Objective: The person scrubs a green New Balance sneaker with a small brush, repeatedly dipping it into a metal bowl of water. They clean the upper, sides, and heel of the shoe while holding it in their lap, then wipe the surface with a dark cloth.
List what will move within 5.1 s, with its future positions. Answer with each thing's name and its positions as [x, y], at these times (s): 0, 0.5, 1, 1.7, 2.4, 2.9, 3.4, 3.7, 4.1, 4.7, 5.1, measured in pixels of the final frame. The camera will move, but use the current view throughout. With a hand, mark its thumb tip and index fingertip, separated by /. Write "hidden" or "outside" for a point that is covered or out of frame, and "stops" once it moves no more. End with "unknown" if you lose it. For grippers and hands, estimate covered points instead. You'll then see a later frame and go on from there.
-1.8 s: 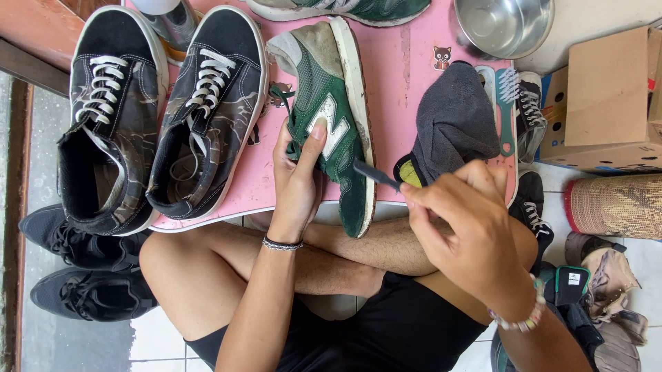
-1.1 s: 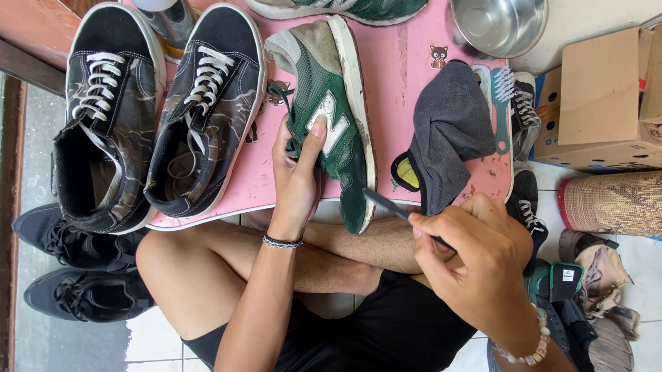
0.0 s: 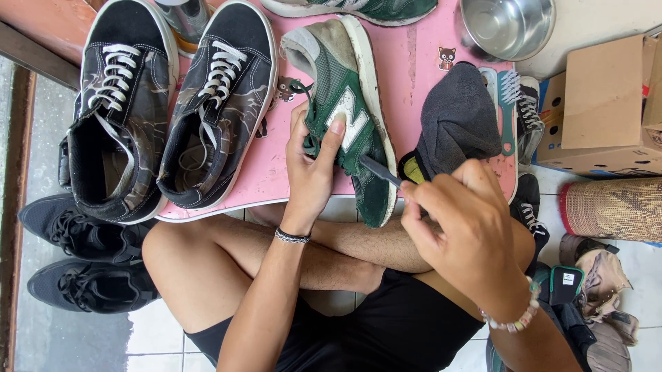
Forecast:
small black toothbrush: [399, 184] [415, 168] [408, 172] [412, 165] [414, 162] [407, 163] [425, 178] [539, 22] outside outside [428, 150]
left hand: [342, 125]/[335, 101] [345, 127]/[340, 106] [346, 126]/[342, 104] [347, 127]/[343, 106] [350, 127]/[346, 110] [351, 129]/[347, 111] [346, 125]/[341, 105] [347, 125]/[342, 124] [342, 120]/[338, 122] [340, 121]/[336, 123] [351, 131]/[336, 135]
right hand: [411, 195]/[412, 201] [424, 168]/[436, 192] [418, 177]/[428, 192] [418, 184]/[417, 175] [419, 174]/[422, 176] [418, 177]/[412, 170] [430, 192]/[430, 178] [544, 46]/[546, 31] [506, 12]/outside [508, 13]/outside [438, 162]/[439, 151]

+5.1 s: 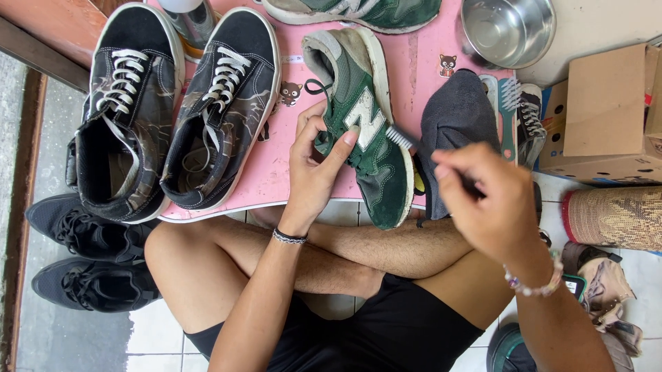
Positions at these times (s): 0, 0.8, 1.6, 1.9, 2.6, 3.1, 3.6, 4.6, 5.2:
green New Balance sneaker: [362, 120] [362, 124] [362, 124] [363, 125] [354, 126] [353, 125] [353, 126] stops
small black toothbrush: [429, 157] [421, 157] [423, 160] [418, 166] [411, 163] [399, 175] [411, 163] [412, 162] [400, 173]
left hand: [354, 138]/[339, 141] [354, 140]/[341, 149] [353, 141]/[342, 148] [351, 142]/[341, 144] [343, 135]/[335, 139] [341, 133]/[336, 134] [341, 133]/[336, 132] [337, 140]/[337, 130] [336, 140]/[336, 130]
right hand: [439, 170]/[439, 158] [436, 165]/[434, 165] [437, 164]/[438, 172] [428, 172]/[433, 181] [419, 169]/[412, 172] [409, 181]/[400, 184] [424, 171]/[413, 172] [422, 168]/[411, 166] [410, 181]/[400, 179]

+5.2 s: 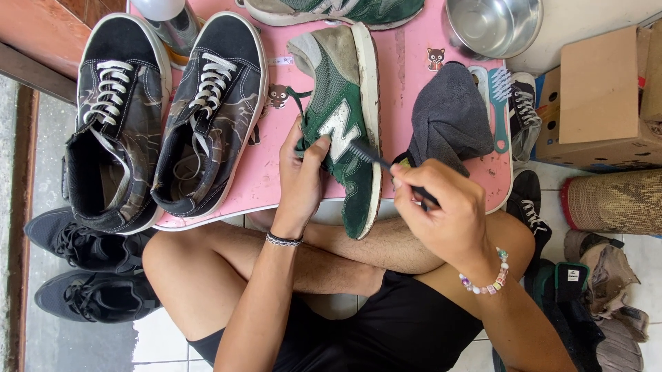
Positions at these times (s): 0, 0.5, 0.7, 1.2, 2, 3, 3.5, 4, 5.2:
green New Balance sneaker: [341, 127] [340, 127] [341, 127] [343, 128] [344, 126] [337, 120] [340, 123] [351, 163] [346, 192]
small black toothbrush: [392, 169] [398, 166] [402, 161] [397, 165] [419, 150] [480, 8] [450, 138] [410, 213] [403, 193]
left hand: [326, 138]/[326, 128] [325, 138]/[326, 127] [327, 139]/[328, 127] [328, 138]/[329, 128] [334, 135]/[331, 126] [334, 129]/[333, 107] [356, 138]/[342, 116] [337, 154]/[342, 146] [339, 178]/[338, 182]
right hand: [403, 177]/[392, 175] [406, 173]/[396, 171] [412, 168]/[401, 168] [409, 171]/[400, 170] [430, 156]/[422, 151] [490, 17]/[487, 8] [461, 154]/[460, 139] [409, 222]/[407, 204] [393, 197]/[418, 187]

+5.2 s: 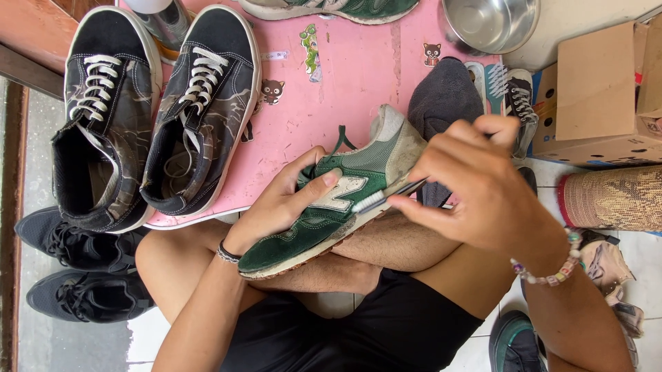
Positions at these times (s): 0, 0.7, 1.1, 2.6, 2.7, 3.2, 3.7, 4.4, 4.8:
green New Balance sneaker: [341, 192] [344, 192] [346, 192] [355, 188] [353, 188] [363, 180] [356, 184] [333, 199] [327, 204]
small black toothbrush: [398, 192] [386, 209] [393, 198] [398, 197] [407, 189] [402, 199] [412, 197] [392, 209] [385, 210]
left hand: [334, 178]/[333, 182] [340, 179]/[339, 181] [338, 178]/[340, 179] [343, 177]/[341, 177] [342, 176]/[343, 173] [350, 167]/[353, 160] [338, 176]/[340, 162] [316, 184]/[313, 197] [331, 193]/[322, 190]
right hand: [388, 196]/[413, 186] [374, 210]/[398, 195] [378, 202]/[405, 190] [391, 198]/[418, 189] [400, 192]/[427, 182] [395, 205]/[415, 194] [402, 202]/[424, 192] [383, 213]/[393, 209] [370, 214]/[380, 211]

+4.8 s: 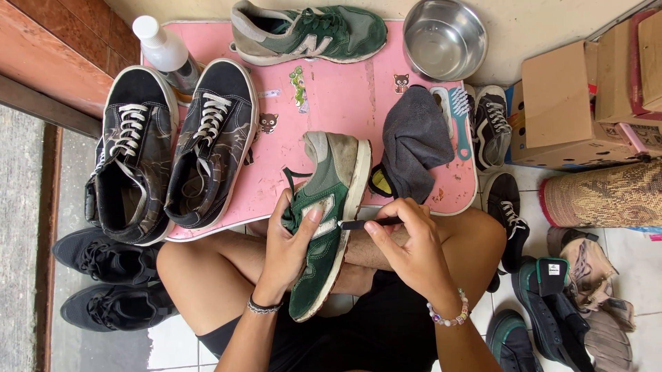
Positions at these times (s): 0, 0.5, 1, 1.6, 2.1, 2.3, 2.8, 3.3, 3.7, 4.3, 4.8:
green New Balance sneaker: [326, 219] [325, 218] [327, 216] [329, 204] [329, 197] [329, 195] [338, 172] [340, 148] [340, 143] [344, 140] [350, 148]
small black toothbrush: [379, 222] [449, 98] [434, 39] [429, 45] [439, 43] [445, 65] [389, 175] [385, 168] [375, 169] [404, 152] [419, 156]
left hand: [329, 209]/[322, 207] [326, 204]/[313, 215] [320, 202]/[313, 210] [324, 191]/[313, 203] [324, 185]/[314, 195] [322, 182]/[313, 192] [340, 171]/[324, 177] [330, 142]/[319, 146] stops
right hand: [366, 226]/[375, 223] [461, 110]/[462, 111] [453, 51]/[452, 38] [448, 54]/[453, 36] [454, 57]/[458, 44] [451, 91]/[457, 83] [398, 183]/[405, 182] [379, 166]/[397, 169] [368, 165]/[390, 167] [400, 148]/[420, 154] [406, 150]/[436, 159]

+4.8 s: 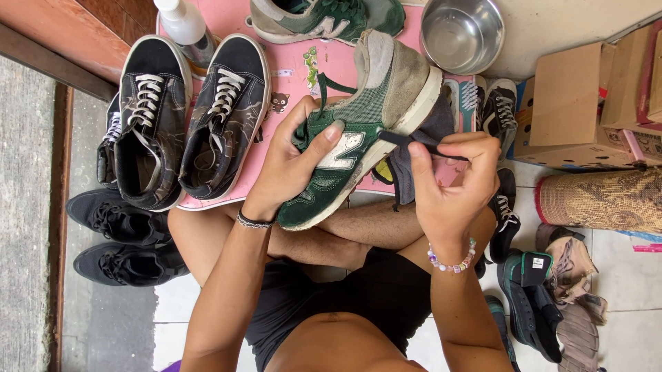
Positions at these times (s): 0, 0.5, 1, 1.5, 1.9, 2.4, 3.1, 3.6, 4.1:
green New Balance sneaker: [358, 134] [358, 136] [343, 133] [344, 148] [345, 154] [347, 155] [348, 151] [354, 162] [330, 148]
small black toothbrush: [422, 148] [421, 150] [414, 148] [396, 150] [405, 151] [401, 154] [413, 135] [395, 151] [482, 61]
left hand: [341, 124]/[329, 131] [339, 131]/[325, 137] [327, 126]/[311, 137] [327, 141]/[327, 127] [334, 146]/[330, 138] [335, 149]/[335, 132] [342, 150]/[332, 147] [362, 185]/[321, 129] [340, 156]/[313, 134]
right hand: [411, 140]/[438, 152] [413, 141]/[439, 156] [407, 141]/[434, 152] [395, 154]/[435, 144] [405, 145]/[443, 150] [394, 148]/[436, 145] [414, 136]/[451, 126] [392, 155]/[422, 149] [487, 66]/[503, 68]

